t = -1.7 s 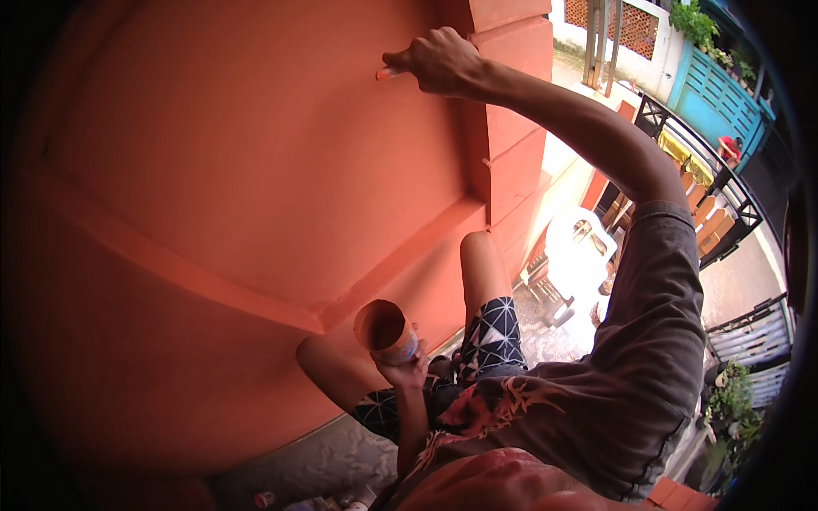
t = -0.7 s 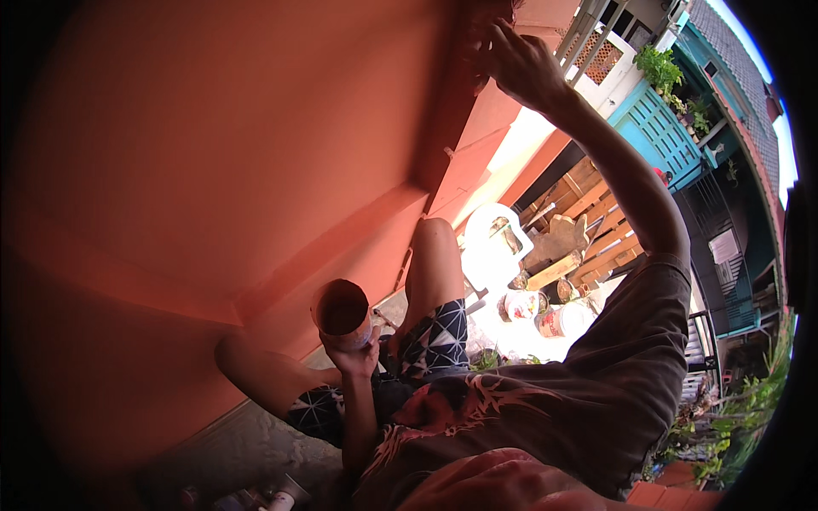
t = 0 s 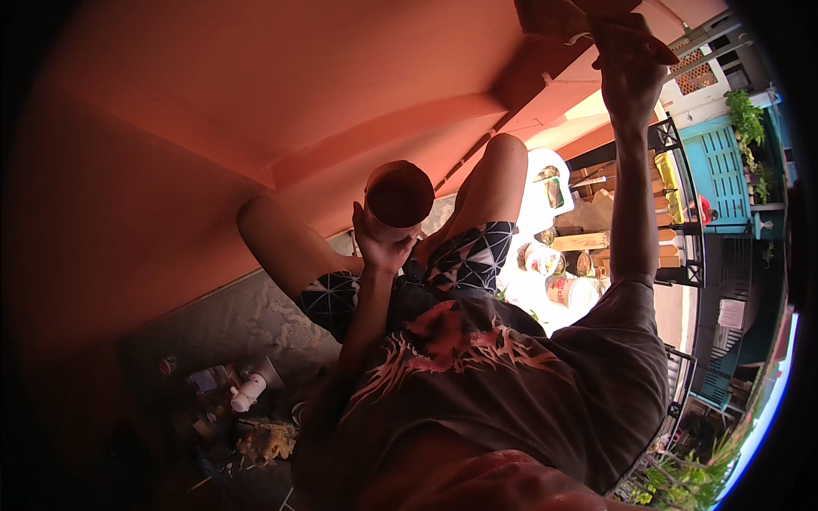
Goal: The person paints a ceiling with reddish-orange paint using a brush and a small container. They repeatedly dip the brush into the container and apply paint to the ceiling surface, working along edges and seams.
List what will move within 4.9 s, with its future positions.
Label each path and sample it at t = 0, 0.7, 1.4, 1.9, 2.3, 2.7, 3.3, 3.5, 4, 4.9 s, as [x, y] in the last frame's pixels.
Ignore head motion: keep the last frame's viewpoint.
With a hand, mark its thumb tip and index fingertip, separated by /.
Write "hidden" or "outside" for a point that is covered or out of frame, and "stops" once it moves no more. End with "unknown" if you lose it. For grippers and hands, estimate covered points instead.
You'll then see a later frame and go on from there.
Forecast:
small cylindrical paint container: [396, 202] [399, 202] [402, 208] [394, 215] [394, 218] [409, 212] [440, 204] [440, 206] [433, 200] [458, 217]
wide paintbrush with orange handle: [585, 26] [493, 157] [468, 196] [427, 206] [421, 209] [463, 193] [476, 185] [470, 186] [465, 187] [507, 221]
left hand: [350, 204]/[397, 190] [350, 206]/[386, 186] [357, 206]/[381, 176] [360, 210]/[383, 179] [342, 210]/[384, 179] [341, 210]/[385, 176] [380, 196]/[405, 180] [388, 196]/[411, 181] [383, 193]/[416, 175] [405, 196]/[436, 186]
right hand: [595, 25]/[599, 19] [523, 150]/[531, 136] [456, 204]/[463, 199] [416, 218]/[417, 206] [413, 220]/[413, 205] [453, 193]/[464, 196] [463, 181]/[472, 169] [462, 188]/[464, 173] [466, 197]/[459, 189] [540, 225]/[502, 226]

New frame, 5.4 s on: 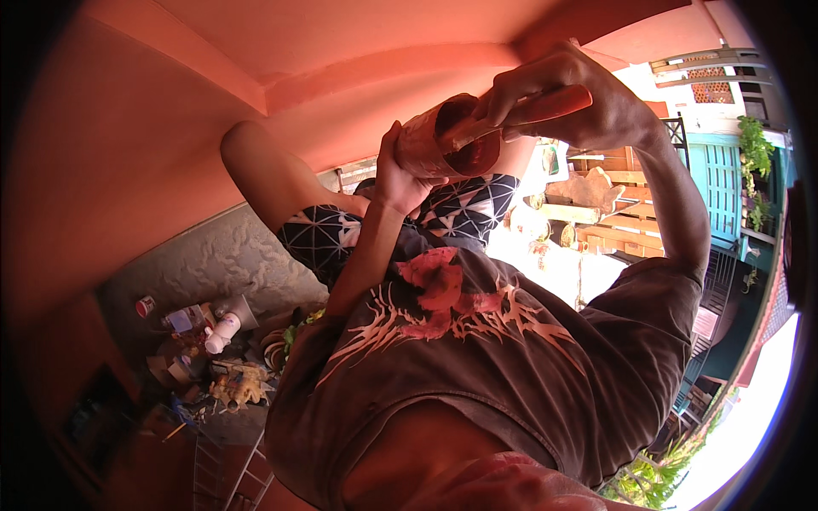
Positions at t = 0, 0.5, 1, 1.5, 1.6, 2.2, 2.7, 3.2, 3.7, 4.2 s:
small cylindrical paint container: [445, 139] [440, 116] [441, 97] [444, 79] [448, 75] [459, 63] [433, 70] [431, 78] [427, 78] [422, 77]
wide paintbrush with orange handle: [506, 118] [519, 91] [549, 69] [538, 69] [531, 68] [527, 68] [662, 54] [627, 24] [687, 5] [566, 47]
left hand: [393, 124]/[435, 117] [390, 110]/[437, 107] [385, 91]/[437, 88] [392, 69]/[447, 68] [394, 65]/[450, 66] [417, 45]/[463, 57] [384, 52]/[429, 60] [376, 60]/[421, 66] [371, 61]/[416, 65] [367, 61]/[412, 64]
right hand: [515, 134]/[503, 124] [510, 95]/[507, 86] [595, 65]/[586, 61] [571, 67]/[563, 64] [564, 67]/[554, 64] [550, 67]/[541, 62] [645, 61]/[653, 48] [621, 12]/[619, 7] outside/[679, 19] [575, 56]/[565, 47]

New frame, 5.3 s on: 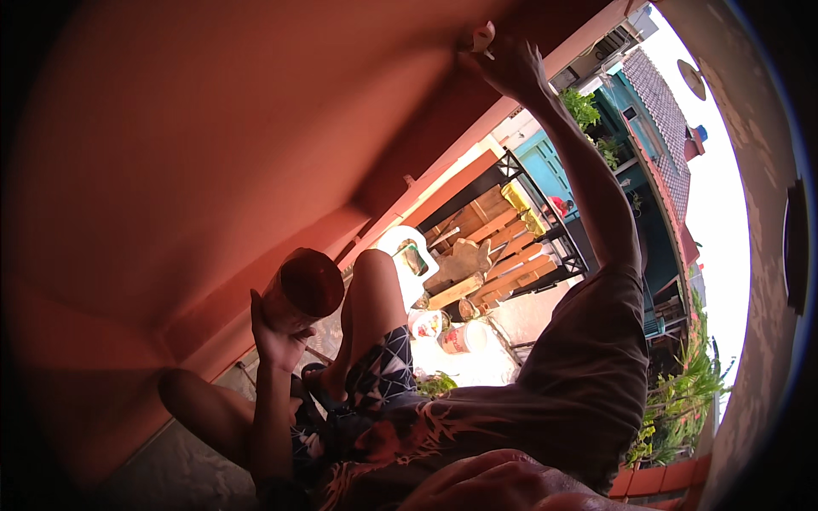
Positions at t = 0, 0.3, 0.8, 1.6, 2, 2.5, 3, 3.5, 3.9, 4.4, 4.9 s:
wide paintbrush with orange handle: [479, 42] [600, 6] [515, 44] [589, 4] outside outside [471, 67] [438, 107] [470, 137] [484, 84] [381, 203]
right hand: [463, 60]/[477, 62] outside [502, 52]/[514, 54] [569, 2]/[583, 12] outside outside [482, 64]/[469, 55] [434, 102]/[441, 119] [481, 129]/[463, 111] [473, 79]/[475, 85] [390, 197]/[380, 189]

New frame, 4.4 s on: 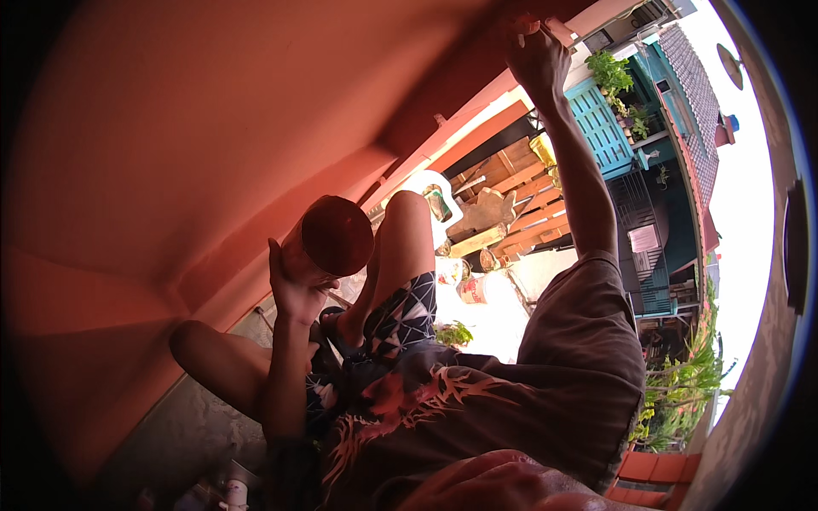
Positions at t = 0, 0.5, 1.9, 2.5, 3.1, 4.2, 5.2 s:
wide paintbrush with orange handle: [523, 28] [408, 145] [434, 103] [401, 127] [491, 55] [418, 128] [450, 54]
left hand: [264, 240]/[308, 220] [263, 243]/[304, 224] [268, 242]/[311, 225] [262, 244]/[303, 223] [272, 246]/[314, 226] [280, 240]/[324, 227] [279, 238]/[322, 222]
right hand: [512, 21]/[512, 29] [418, 139]/[408, 131] [425, 102]/[427, 99] [410, 120]/[401, 108] [482, 54]/[477, 33] [427, 125]/[414, 120] [451, 59]/[447, 53]

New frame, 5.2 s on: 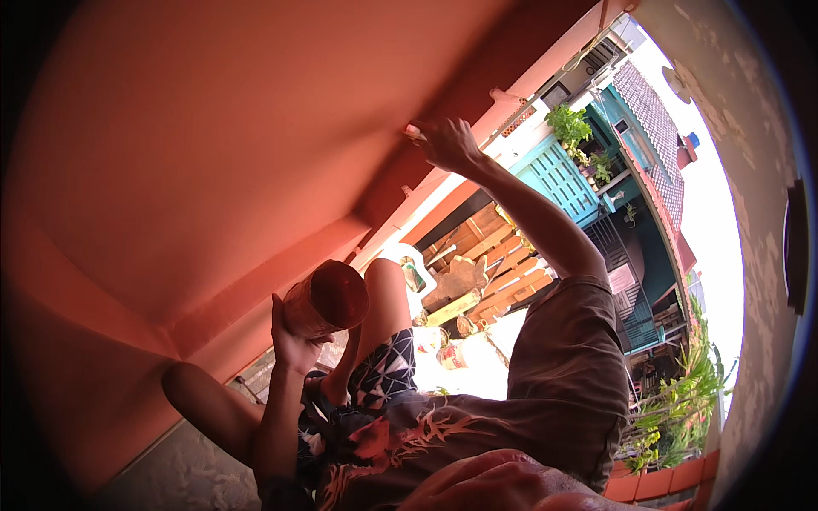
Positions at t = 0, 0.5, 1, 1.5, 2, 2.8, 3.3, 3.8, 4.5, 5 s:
small cylindrical paint container: [326, 300] [322, 298] [282, 288] [281, 288] [269, 293] [326, 307] [321, 299] [316, 309] [315, 320] [313, 317]
wide paintbrush with orange handle: [415, 132] [534, 51] [371, 196] [394, 162] [338, 230] [430, 254] [409, 259] [385, 294] [339, 317] [331, 322]
left hand: [270, 295]/[308, 283] [261, 294]/[304, 281] [237, 293]/[274, 280] [240, 292]/[283, 282] [233, 299]/[272, 288] [281, 301]/[321, 299] [279, 298]/[316, 293] [271, 300]/[308, 286] [276, 300]/[312, 286] [278, 301]/[313, 287]
right hand: [416, 136]/[412, 130] [529, 19]/[527, 8] [370, 194]/[368, 190] [401, 164]/[393, 146] [345, 228]/[339, 224] [431, 265]/[434, 251] [425, 251]/[420, 245] [383, 297]/[376, 286] [330, 329]/[322, 318] [327, 329]/[317, 320]

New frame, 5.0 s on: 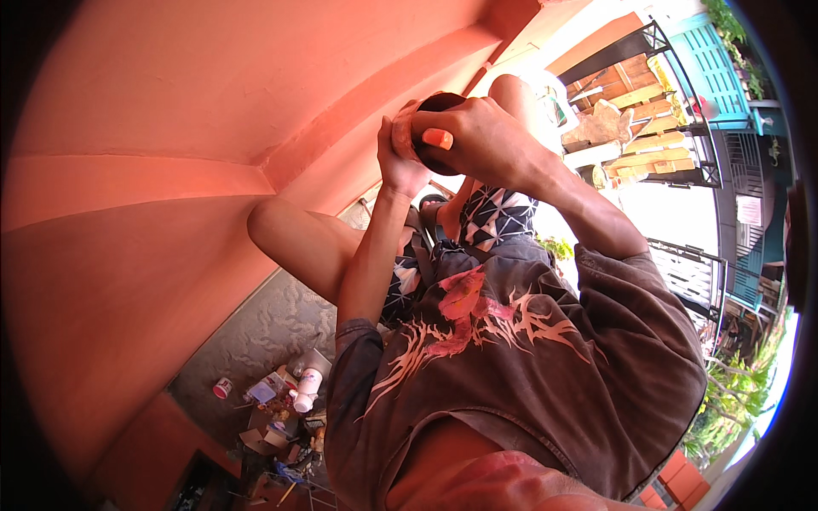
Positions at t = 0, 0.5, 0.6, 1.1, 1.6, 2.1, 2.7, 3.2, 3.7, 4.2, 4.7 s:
small cylindrical paint container: [423, 133] [433, 126] [439, 126] [453, 125] [446, 129] [456, 134] [446, 128] [441, 113] [424, 116] [416, 109] [423, 101]
wide paintbrush with orange handle: [433, 135] [484, 113] [491, 107] [493, 100] [510, 125] [520, 136] [481, 117] [486, 114] [554, 47] [504, 22] [506, 15]
left hand: [379, 116]/[423, 99] [372, 115]/[418, 95] [379, 116]/[415, 99] [396, 115]/[428, 101] [394, 116]/[441, 110] [401, 114]/[434, 108] [403, 115]/[446, 115] [394, 112]/[445, 113] [382, 121]/[420, 116] [370, 117]/[413, 108] [371, 112]/[422, 101]
right hand: [428, 144]/[414, 132] [466, 110]/[473, 101] [477, 109]/[478, 97] [483, 107]/[467, 76] [512, 145]/[487, 129] [546, 151]/[516, 143] [484, 134]/[480, 131] [495, 121]/[452, 85] [569, 44]/[570, 42] [494, 21]/[501, 24] [495, 13]/[505, 13]

